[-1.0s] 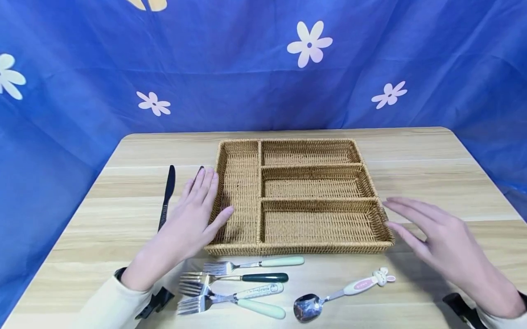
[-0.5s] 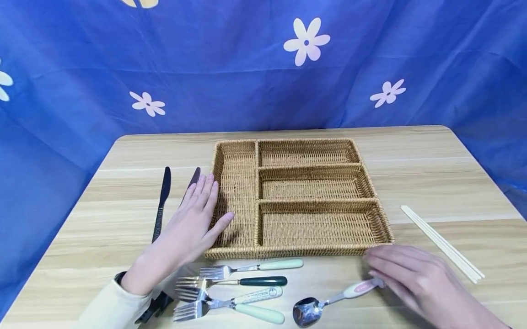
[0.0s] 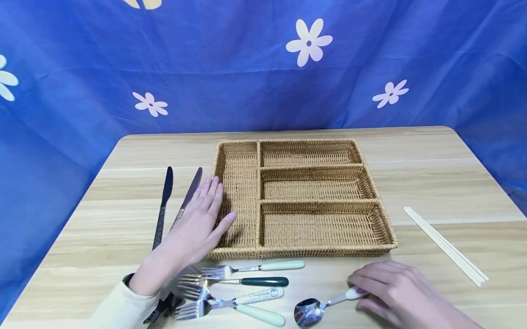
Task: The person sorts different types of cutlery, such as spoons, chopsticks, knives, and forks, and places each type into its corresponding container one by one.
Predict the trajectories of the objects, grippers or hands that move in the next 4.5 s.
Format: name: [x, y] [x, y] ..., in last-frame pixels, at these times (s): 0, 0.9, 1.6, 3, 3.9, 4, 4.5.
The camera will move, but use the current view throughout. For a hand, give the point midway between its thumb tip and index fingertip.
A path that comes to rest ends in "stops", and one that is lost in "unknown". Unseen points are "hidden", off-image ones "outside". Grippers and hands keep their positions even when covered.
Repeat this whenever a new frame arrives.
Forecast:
spoon with white and pink bunny handle: [344, 297] [345, 297] [341, 268] [314, 173] [313, 151] [314, 151] [307, 160]
left hand: [213, 198] [216, 198] [220, 200] [225, 203] [225, 203] unknown
right hand: [336, 295] [340, 295] [340, 268] [316, 178] [315, 152] [315, 152] [304, 156]

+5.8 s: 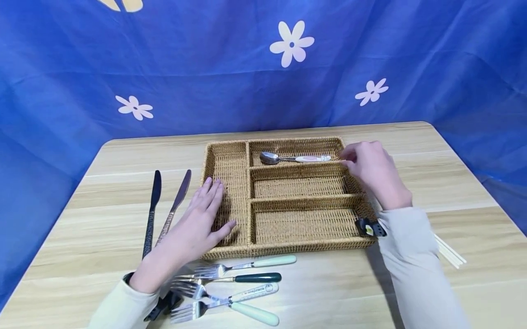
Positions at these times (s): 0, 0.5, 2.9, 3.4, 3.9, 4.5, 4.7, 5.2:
white chopstick: hidden hidden hidden hidden hidden [333, 179] [321, 180] [309, 180]
right hand: [329, 159] [387, 192] unknown

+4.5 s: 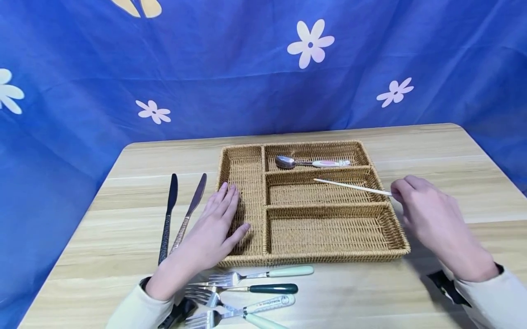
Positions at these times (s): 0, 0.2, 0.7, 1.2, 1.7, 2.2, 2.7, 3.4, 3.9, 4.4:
white chopstick: [354, 186] [340, 187] [328, 187] [328, 195] [330, 199] stops
right hand: [386, 202] [370, 194] [357, 187] [355, 189] [356, 190] [373, 187] [434, 212] [454, 256] [450, 254] [453, 251]

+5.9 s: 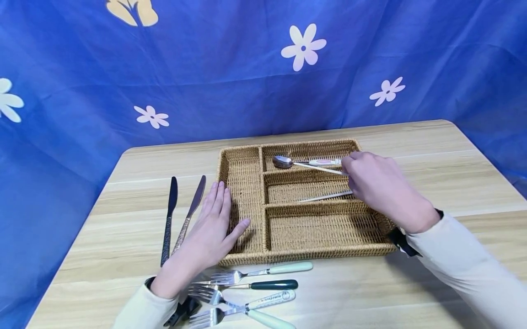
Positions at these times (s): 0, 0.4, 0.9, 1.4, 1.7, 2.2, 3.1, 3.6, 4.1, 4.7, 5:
white chopstick: [333, 171] [320, 171] [309, 184] stops
right hand: [337, 175] [321, 171] [311, 181] [313, 173] [329, 162] [390, 161] [438, 220] unknown

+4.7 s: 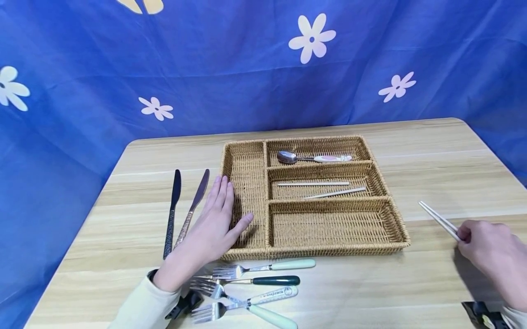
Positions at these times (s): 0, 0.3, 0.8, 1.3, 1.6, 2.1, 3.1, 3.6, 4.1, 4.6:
white chopstick: [455, 228] [456, 230] [444, 205] [410, 183] [390, 179] [359, 175] [326, 175] [316, 176] [314, 184] [313, 188]
right hand: [452, 242] [452, 239] [441, 213] [414, 194] [394, 188] [364, 181] [333, 173] [312, 174] [309, 182] [308, 185]

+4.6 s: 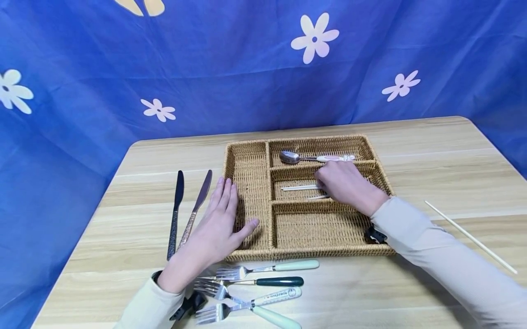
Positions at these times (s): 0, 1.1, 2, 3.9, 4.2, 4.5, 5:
white chopstick: [469, 236] [469, 236] hidden [465, 232] [454, 215] [440, 194] [404, 185]
right hand: [310, 186] [311, 186] [342, 167] [468, 241] unknown

